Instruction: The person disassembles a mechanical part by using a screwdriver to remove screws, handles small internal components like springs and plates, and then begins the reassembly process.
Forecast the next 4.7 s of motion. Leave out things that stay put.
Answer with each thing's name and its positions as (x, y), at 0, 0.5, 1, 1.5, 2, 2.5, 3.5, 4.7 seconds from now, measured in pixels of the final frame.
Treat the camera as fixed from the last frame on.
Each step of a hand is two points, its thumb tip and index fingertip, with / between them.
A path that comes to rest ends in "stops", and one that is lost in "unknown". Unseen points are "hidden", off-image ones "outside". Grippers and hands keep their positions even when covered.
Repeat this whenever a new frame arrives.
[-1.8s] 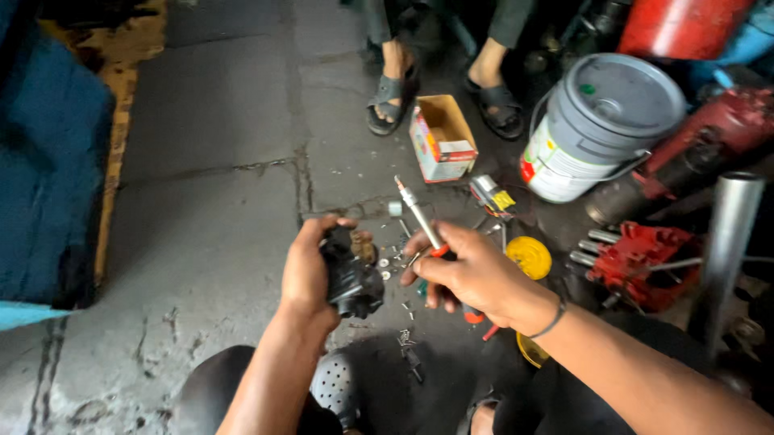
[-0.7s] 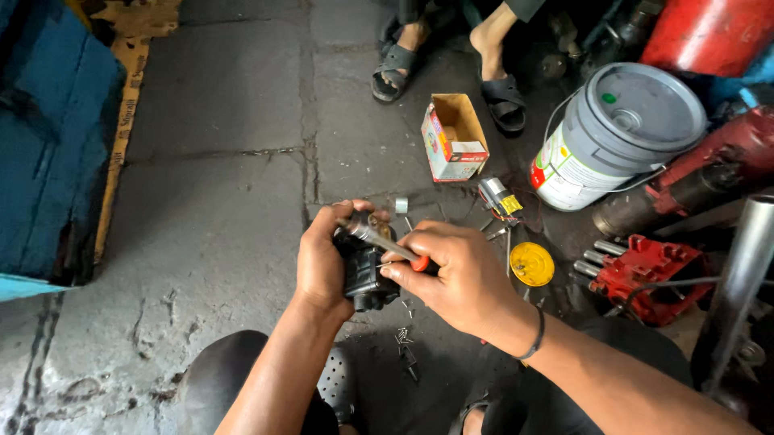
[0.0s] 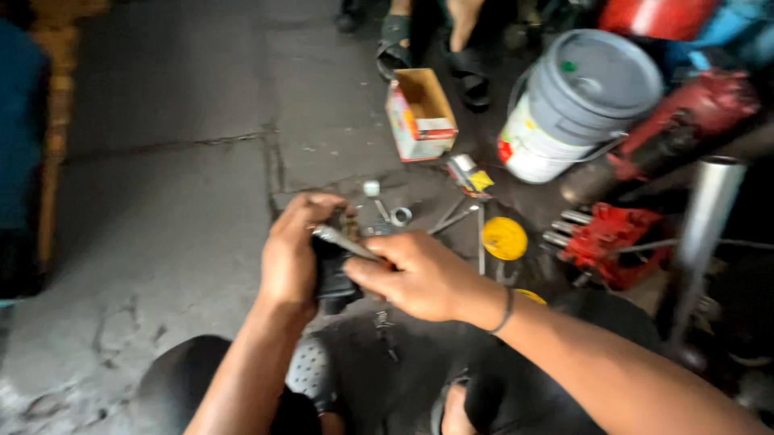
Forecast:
black pump housing with brass ports: (336, 266) (332, 260) (306, 253) (308, 257) (315, 258) (312, 259) (308, 268) hidden
screwdriver with orange and black handle: (387, 262) (386, 261) (420, 228) (416, 236) (410, 247) (414, 241) (419, 262) hidden
small silver screw: (351, 260) (351, 263) (326, 249) (331, 254) (336, 255) (331, 258) (329, 271) hidden
left hand: (319, 210)/(340, 205) (309, 195)/(335, 200) (275, 190)/(298, 195) (279, 195)/(302, 199) (288, 193)/(310, 200) (283, 196)/(306, 199) (296, 203)/(309, 208) (283, 200)/(303, 193)
right hand: (349, 269)/(376, 285) (377, 215)/(374, 278) (433, 243)/(410, 220) (424, 250)/(396, 226) (422, 259)/(394, 239) (423, 254)/(399, 230) (414, 285)/(411, 242) (128, 304)/(99, 272)

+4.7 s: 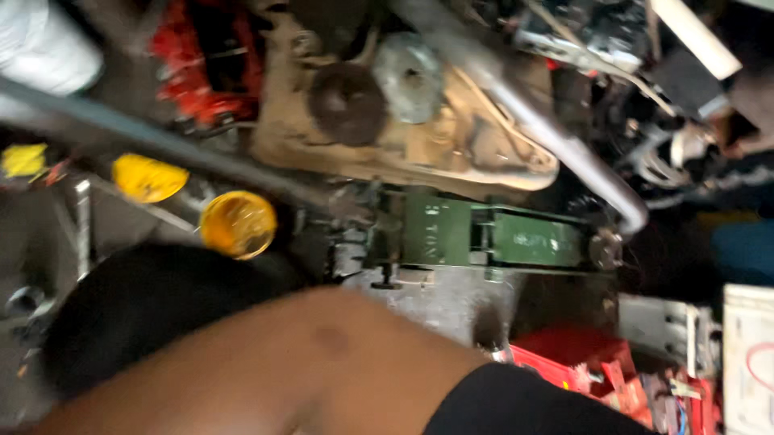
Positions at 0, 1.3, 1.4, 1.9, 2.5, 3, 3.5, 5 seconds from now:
black pump housing with brass ports: hidden (204, 252) (223, 240) (330, 210) (265, 241) (238, 268) (239, 269) (229, 268)
screwdriver with orange and black handle: hidden (314, 207) (337, 199) (406, 154) (362, 205) (351, 251) (341, 244) (349, 264)
small silver screw: hidden hidden (243, 235) (342, 196) (276, 238) (257, 269) (254, 269) (253, 275)
left hand: (178, 213)/(201, 198) (162, 191)/(203, 196) (182, 181)/(213, 185) (310, 160)/(319, 173) (244, 181)/(271, 193) (216, 206)/(241, 210) stops
right hand: (5, 399)/outside (351, 207)/(347, 182) (368, 210)/(360, 185) (429, 158)/(415, 136) (388, 215)/(391, 183) (371, 261)/(363, 242) (357, 256)/(361, 232) (353, 263)/(352, 269)

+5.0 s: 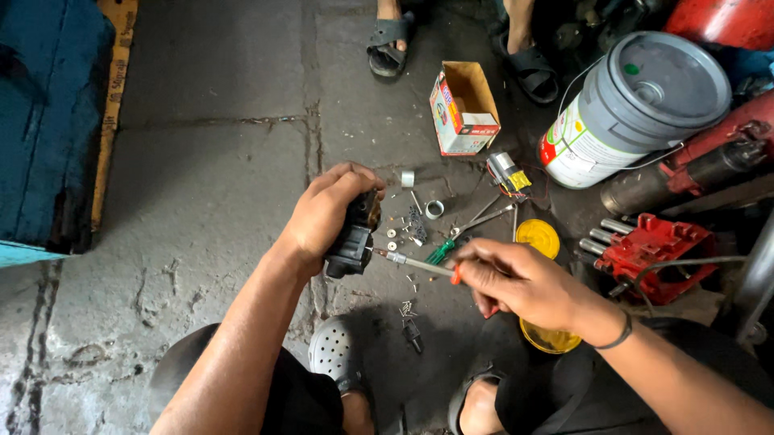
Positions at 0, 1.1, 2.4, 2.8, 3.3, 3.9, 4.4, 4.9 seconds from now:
screwdriver with orange and black handle: (453, 273) (460, 262) (463, 268) (465, 252) (463, 248) (461, 242) (461, 249) (459, 269)
right hand: (460, 273)/(452, 279) (470, 264)/(463, 266) (464, 297)/(476, 258) (471, 270)/(472, 243) (476, 265)/(484, 242) (479, 256)/(481, 234) (478, 262)/(481, 239) (476, 260)/(469, 263)

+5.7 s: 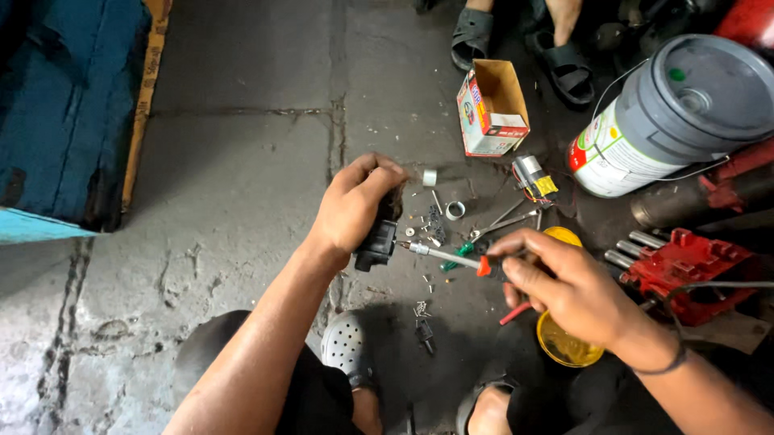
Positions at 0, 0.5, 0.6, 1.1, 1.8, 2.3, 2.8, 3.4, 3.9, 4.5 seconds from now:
black pump housing with brass ports: (380, 230) (372, 230) (373, 235) (374, 236) (376, 244) (379, 235) (379, 233) (382, 237) (383, 243) (383, 247)
screwdriver with orange and black handle: (481, 266) (473, 261) (472, 281) (478, 261) (477, 281) (480, 268) (479, 260) (483, 263) (483, 269) (481, 274)
left hand: (393, 172)/(403, 178) (385, 178)/(395, 186) (395, 176)/(403, 183) (387, 180)/(397, 191) (397, 184)/(407, 190) (398, 178)/(404, 188) (394, 179)/(401, 189) (399, 180)/(403, 196) (403, 186)/(407, 207) (406, 190)/(408, 213)
right hand: (506, 268)/(494, 258) (484, 279)/(495, 259) (486, 287)/(476, 269) (487, 280)/(490, 253) (480, 300)/(488, 290) (481, 288)/(490, 265) (479, 280)/(492, 255) (476, 281)/(482, 250) (478, 286)/(482, 260) (474, 288)/(482, 274)

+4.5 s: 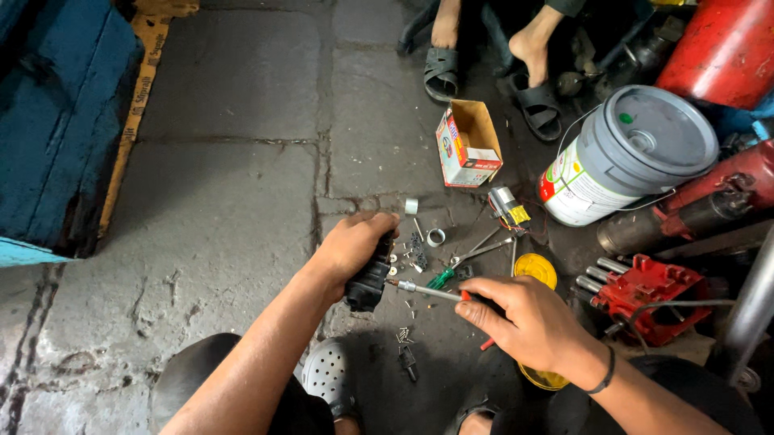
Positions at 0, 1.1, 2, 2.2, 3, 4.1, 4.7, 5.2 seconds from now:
black pump housing with brass ports: (370, 272) (375, 277) (375, 286) (375, 278) (373, 262) (384, 260) (343, 206) (347, 210)
screwdriver with orange and black handle: (463, 297) (465, 290) (452, 310) (448, 315) (434, 323) (455, 310) (437, 305) (436, 310)
left hand: (392, 218)/(394, 239) (390, 225)/(396, 242) (390, 233)/(388, 238) (399, 234)/(392, 234) (402, 227)/(399, 225) (404, 224)/(406, 218) (311, 149)/(339, 162) (314, 157)/(342, 164)
right hand: (457, 310)/(464, 297) (455, 299)/(468, 286) (441, 315)/(459, 318) (437, 324)/(456, 330) (410, 342)/(426, 339) (424, 312)/(449, 318) (426, 301)/(430, 315) (415, 301)/(417, 295)

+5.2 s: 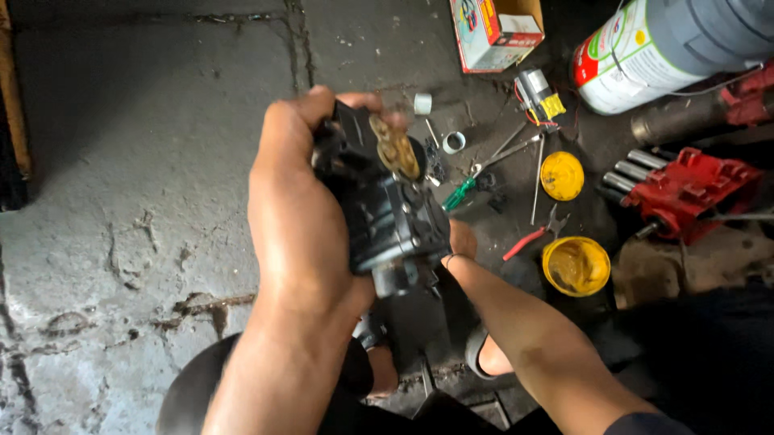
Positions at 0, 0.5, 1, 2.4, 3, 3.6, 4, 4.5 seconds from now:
black pump housing with brass ports: (387, 199) (398, 203) (395, 202) (519, 300) (543, 313) (544, 323) (543, 322) (497, 281)
screwdriver with orange and black handle: (456, 240) (452, 242) (461, 247) (651, 290) (650, 281) (629, 278) (616, 283) (590, 273)
small silver screw: hidden hidden hidden (559, 311) (564, 296) (548, 293) (540, 298) (541, 290)
left hand: (311, 98)/(368, 108) (334, 98)/(377, 101) (324, 93)/(380, 94) (449, 200)/(530, 194) (491, 220)/(557, 210) (509, 237)/(562, 221) (524, 251)/(566, 226) (455, 206)/(506, 187)
right hand: (429, 230)/(430, 222) (410, 242)/(413, 238) (418, 234)/(428, 233) (594, 319)/(586, 298) (595, 301)/(590, 275) (572, 301)/(573, 278) (559, 307)/(567, 286) (563, 270)/(547, 270)

